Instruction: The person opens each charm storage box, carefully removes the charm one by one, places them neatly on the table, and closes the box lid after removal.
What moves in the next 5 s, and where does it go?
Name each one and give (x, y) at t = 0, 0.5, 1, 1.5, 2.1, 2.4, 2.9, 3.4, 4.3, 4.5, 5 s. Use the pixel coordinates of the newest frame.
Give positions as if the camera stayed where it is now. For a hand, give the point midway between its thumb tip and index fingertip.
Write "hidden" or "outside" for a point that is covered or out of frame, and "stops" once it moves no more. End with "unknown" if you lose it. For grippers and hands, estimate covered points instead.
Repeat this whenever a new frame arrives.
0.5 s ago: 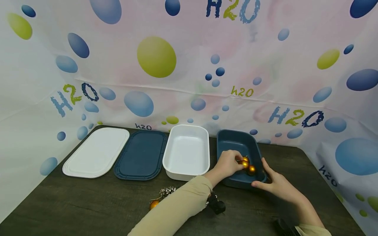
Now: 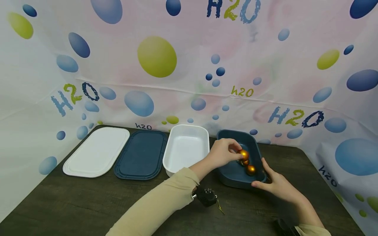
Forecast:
gold bauble: (243, 155) (217, 158) (192, 177) (177, 197) (177, 204) (178, 206) (177, 207) (178, 206) stops
left hand: (242, 154) (216, 157) (192, 177) (177, 198) (177, 206) (178, 207) (178, 208) (179, 207) (216, 155) (226, 152) (241, 149)

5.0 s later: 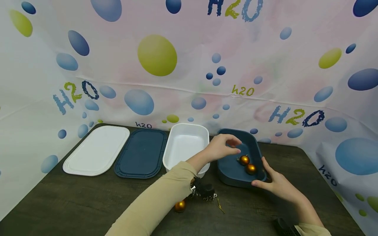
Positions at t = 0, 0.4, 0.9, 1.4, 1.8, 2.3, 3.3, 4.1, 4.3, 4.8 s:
gold bauble: (245, 161) (245, 161) (245, 160) (246, 161) (246, 164) (245, 162) (241, 161) (205, 195) (202, 203) (199, 208)
left hand: (241, 149) (247, 152) (248, 155) (247, 159) (246, 164) (247, 162) (242, 161) (206, 196) (203, 204) (199, 210)

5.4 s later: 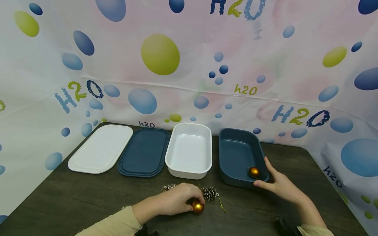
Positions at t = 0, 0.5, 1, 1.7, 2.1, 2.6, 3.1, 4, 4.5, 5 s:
gold bauble: (254, 172) (254, 172) (254, 172) (254, 172) (254, 172) (254, 172) (254, 172) (254, 168) (250, 161) (234, 182)
left hand: (199, 209) (199, 205) (212, 177) (245, 159) (256, 160) (259, 164) (256, 167) (255, 169) (250, 161) (234, 182)

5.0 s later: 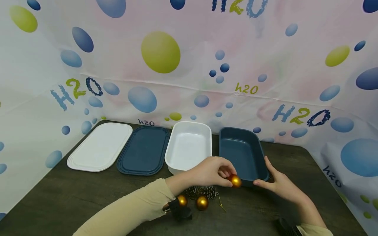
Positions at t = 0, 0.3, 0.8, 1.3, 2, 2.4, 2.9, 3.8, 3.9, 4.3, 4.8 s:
gold bauble: (234, 182) (225, 197) (219, 206) (217, 209) (218, 209) (217, 208) stops
left hand: (234, 182) (225, 197) (219, 207) (218, 209) (220, 209) (220, 207) (201, 191) (106, 170) stops
right hand: (260, 168) (261, 168) (260, 169) (260, 168) (222, 161) (205, 161) stops

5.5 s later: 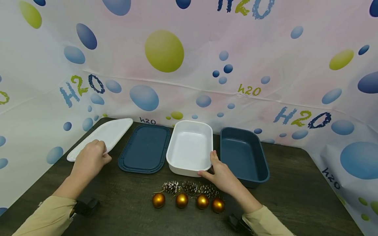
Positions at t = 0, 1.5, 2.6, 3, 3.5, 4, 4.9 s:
white box lid: (100, 139) (137, 127) (178, 139) (183, 139) (190, 139) (190, 142) (190, 145)
left hand: (101, 156) (112, 139) (149, 147) (156, 142) (166, 143) (168, 147) (169, 151)
right hand: (205, 161) (205, 162) (200, 157) (206, 155) (214, 145) (212, 145) (210, 148)

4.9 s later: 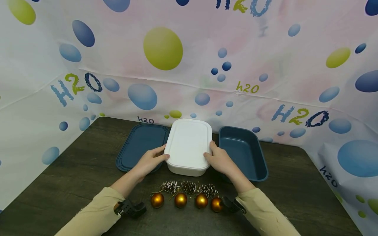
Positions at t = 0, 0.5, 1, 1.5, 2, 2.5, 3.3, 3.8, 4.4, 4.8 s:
dark blue box lid: (142, 147) (142, 147) (142, 147) (142, 147) (142, 147) (142, 147) (143, 145) (142, 142) (140, 138) (137, 132)
left hand: (167, 149) (167, 150) (167, 151) (160, 151) (154, 165) (153, 170) (150, 169) (148, 164) (147, 153) (141, 140)
right hand: (208, 146) (208, 147) (207, 148) (215, 148) (245, 155) (258, 165) unknown

